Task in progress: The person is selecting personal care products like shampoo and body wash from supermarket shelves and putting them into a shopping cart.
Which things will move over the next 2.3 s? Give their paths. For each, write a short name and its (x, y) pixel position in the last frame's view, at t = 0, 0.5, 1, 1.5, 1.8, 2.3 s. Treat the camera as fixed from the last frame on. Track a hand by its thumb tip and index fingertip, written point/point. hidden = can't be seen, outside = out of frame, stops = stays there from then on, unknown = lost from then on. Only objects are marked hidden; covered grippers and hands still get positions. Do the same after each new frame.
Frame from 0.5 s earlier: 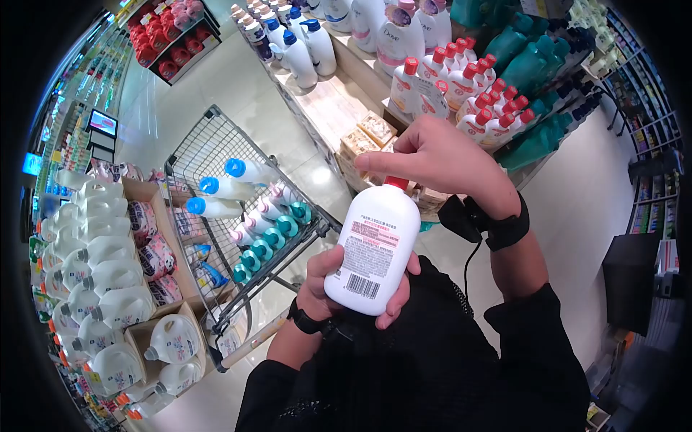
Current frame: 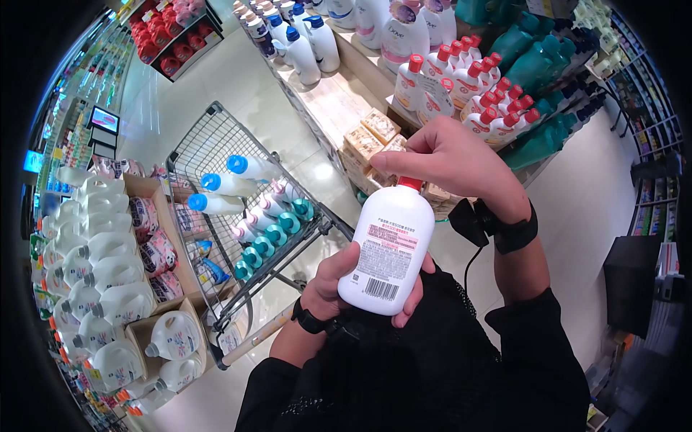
white body wash bottle with red cap: (387, 247) (396, 215) (496, 76) (464, 95) (458, 98) hidden
left hand: (344, 241)/(429, 267) (408, 253)/(378, 204) (340, 262)/(325, 247) (340, 275)/(326, 267) (337, 275)/(325, 269) unknown
right hand: (378, 162)/(415, 183) (408, 184)/(420, 181) (512, 58)/(520, 63) (457, 80)/(467, 75) (453, 78)/(462, 78) (408, 74)/(412, 65)

